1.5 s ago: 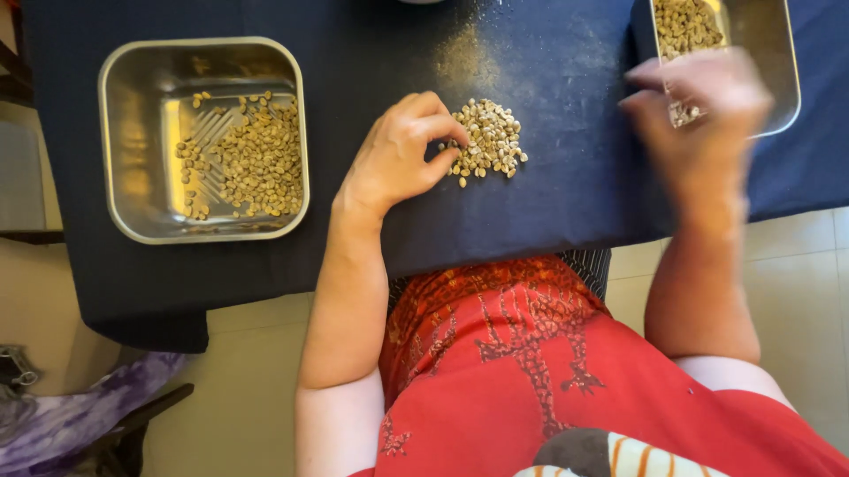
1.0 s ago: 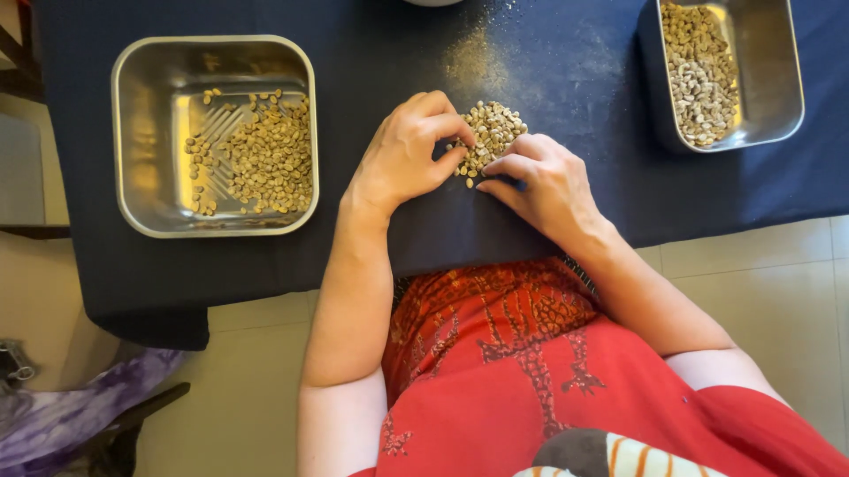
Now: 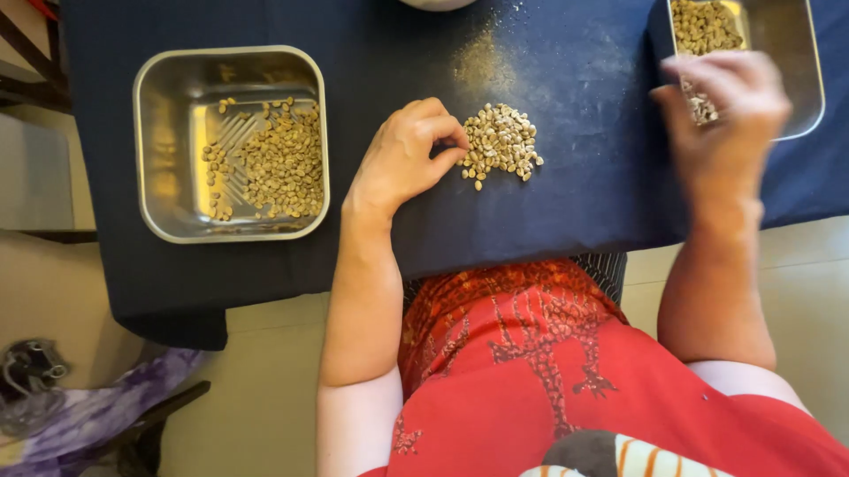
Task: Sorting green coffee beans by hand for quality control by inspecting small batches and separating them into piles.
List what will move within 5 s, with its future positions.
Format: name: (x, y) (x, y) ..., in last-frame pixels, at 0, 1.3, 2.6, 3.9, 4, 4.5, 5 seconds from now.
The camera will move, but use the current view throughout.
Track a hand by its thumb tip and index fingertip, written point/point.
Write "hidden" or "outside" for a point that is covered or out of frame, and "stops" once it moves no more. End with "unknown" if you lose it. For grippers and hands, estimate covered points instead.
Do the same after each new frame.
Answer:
left hand: (458, 150)/(460, 149) (462, 158)/(450, 157) (501, 129)/(494, 130) (493, 161)/(494, 174) (491, 153)/(491, 169) (476, 122)/(483, 140) (490, 162)/(496, 165)
right hand: (660, 83)/(670, 65) (475, 155)/(488, 154) (500, 140)/(509, 128) (534, 163)/(533, 162) (532, 161)/(530, 162) (521, 162)/(526, 165) (700, 83)/(691, 65)

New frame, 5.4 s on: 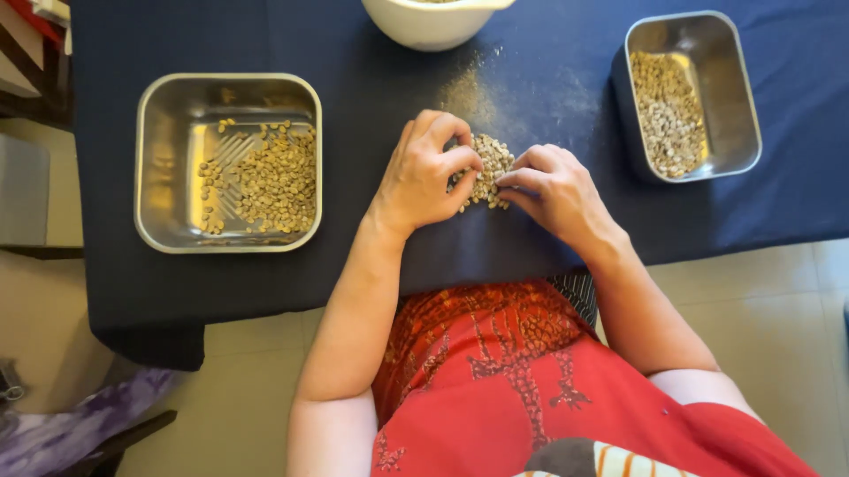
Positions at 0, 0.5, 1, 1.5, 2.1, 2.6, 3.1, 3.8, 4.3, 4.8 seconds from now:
left hand: (476, 169)/(468, 170) (476, 172)/(469, 169) (473, 163)/(467, 162) (471, 160)/(466, 160) (470, 159)/(465, 161) (471, 157)/(468, 164) (475, 217)/(473, 198) (468, 156)/(464, 161) stops
right hand: (500, 189)/(504, 187) (491, 193)/(497, 186) (494, 197)/(501, 187) (490, 202)/(494, 192) (493, 195)/(497, 193) (499, 190)/(509, 190) (583, 156)/(580, 155) (504, 219)/(511, 214) (580, 165)/(595, 169) (562, 167)/(566, 166)

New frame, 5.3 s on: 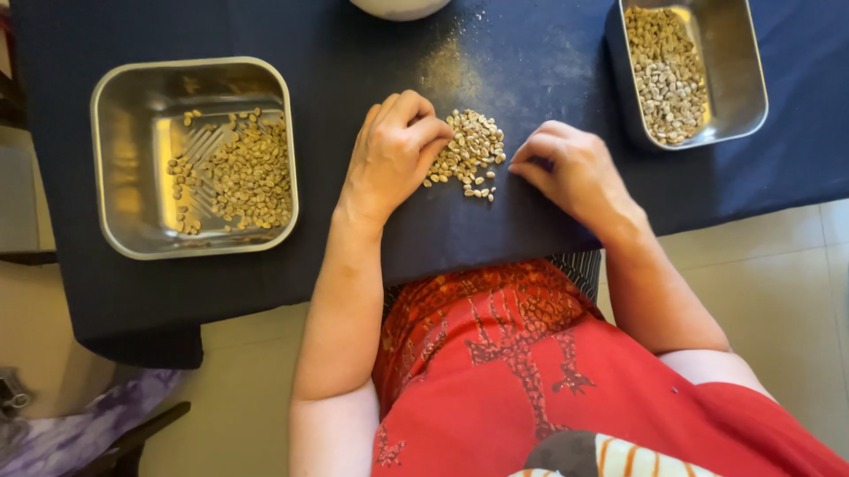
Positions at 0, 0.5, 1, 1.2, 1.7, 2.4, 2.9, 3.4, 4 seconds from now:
right hand: (518, 162)/(519, 158) (637, 86)/(638, 75) (511, 153)/(510, 138) (504, 158)/(504, 138) (498, 157)/(503, 147) (660, 73)/(673, 68) (611, 84)/(619, 70) (491, 114)/(487, 107) (490, 107)/(485, 100)

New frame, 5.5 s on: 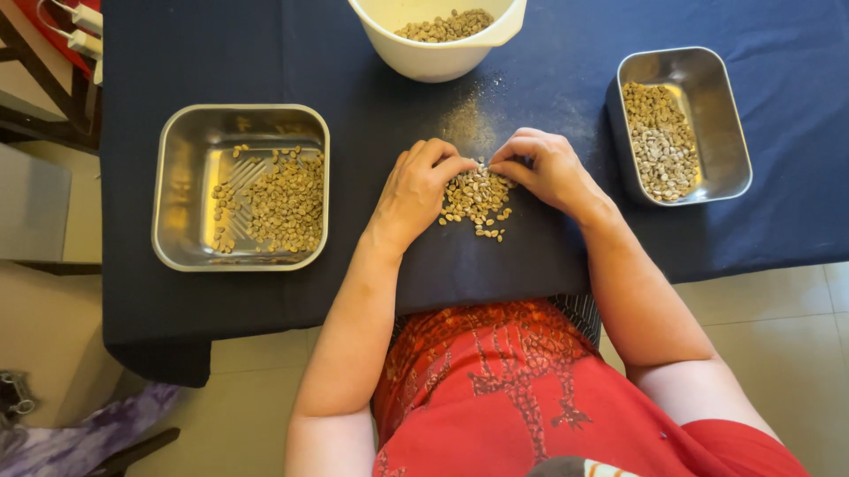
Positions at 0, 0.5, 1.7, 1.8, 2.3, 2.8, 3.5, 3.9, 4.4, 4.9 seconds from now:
green coffee bean: hidden hidden hidden hidden hidden (485, 185) (495, 188) (488, 182) (529, 162) hidden
left hand: (455, 168)/(472, 169) (459, 170)/(470, 184) (454, 169)/(467, 174) (467, 176)/(475, 177) (484, 200)/(474, 191) (482, 196)/(473, 193) (486, 192)/(480, 190) (486, 188)/(482, 185) (489, 182)/(489, 177) (454, 192)/(459, 175)
right hand: (493, 170)/(494, 164) (496, 167)/(497, 162) (607, 129)/(603, 124) (656, 124)/(649, 119) (495, 188)/(501, 187) (492, 190)/(500, 189) (507, 189)/(501, 179) (491, 192)/(489, 184) (542, 165)/(535, 160) (622, 148)/(621, 142)

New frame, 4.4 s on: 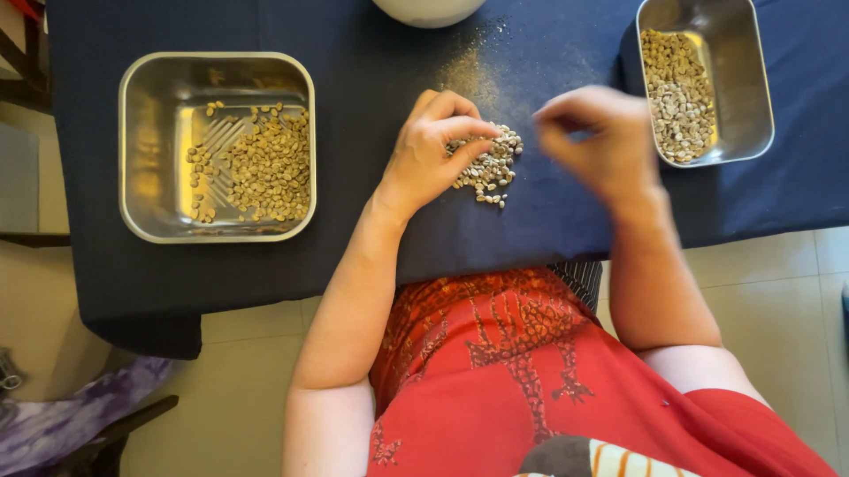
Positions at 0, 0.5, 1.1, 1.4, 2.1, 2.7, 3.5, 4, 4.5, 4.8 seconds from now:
green coffee bean: hidden hidden hidden hidden hidden (447, 155) (481, 114) (655, 58) hidden hidden
left hand: (492, 143)/(493, 138) (454, 155)/(459, 135) (428, 130)/(437, 116) (429, 135)/(439, 124) (437, 144)/(440, 137) (444, 143)/(435, 143) (479, 117)/(471, 118) (457, 117)/(462, 116) (460, 125)/(461, 129) (459, 122)/(463, 129)
right hand: (549, 124)/(543, 118) (636, 105)/(636, 98) (498, 228)/(483, 226) (474, 348)/(491, 355) (522, 336)/(552, 341) (456, 164)/(464, 157) (486, 110)/(488, 105) (651, 63)/(648, 61) (524, 125)/(520, 120) (508, 135)/(510, 130)

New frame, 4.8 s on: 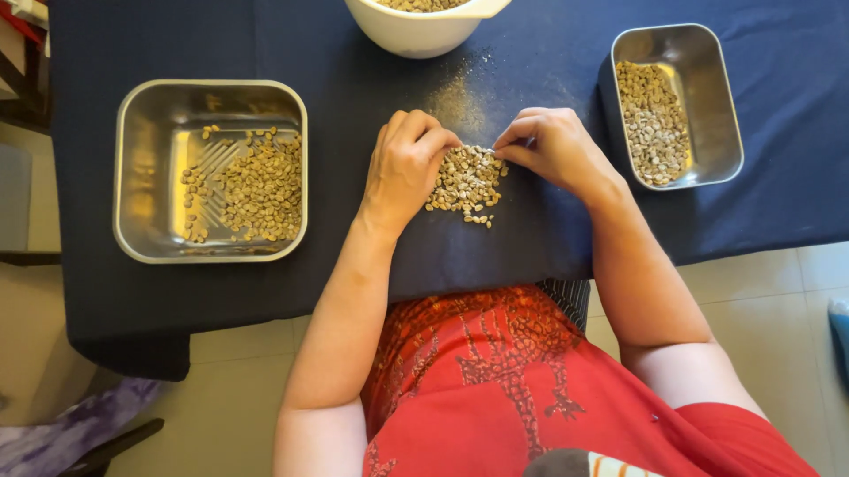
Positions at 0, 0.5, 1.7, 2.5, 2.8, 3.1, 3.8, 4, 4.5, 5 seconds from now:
green coffee bean: hidden hidden hidden (482, 170) (503, 155) (662, 99) hidden hidden hidden hidden
left hand: (451, 142)/(454, 148) (454, 144)/(456, 148) (440, 146)/(448, 164) (441, 144)/(447, 166) (443, 144)/(447, 166) (442, 146)/(450, 163) (427, 141)/(440, 149) (430, 145)/(440, 142) (456, 157)/(452, 146) (447, 144)/(451, 140)
right hand: (497, 154)/(500, 150) (497, 158)/(502, 153) (620, 106)/(624, 101) (486, 177)/(490, 173) (512, 158)/(510, 158) (661, 102)/(662, 105) (532, 148)/(530, 140) (497, 150)/(498, 143) (463, 155)/(466, 143) (477, 145)/(475, 137)

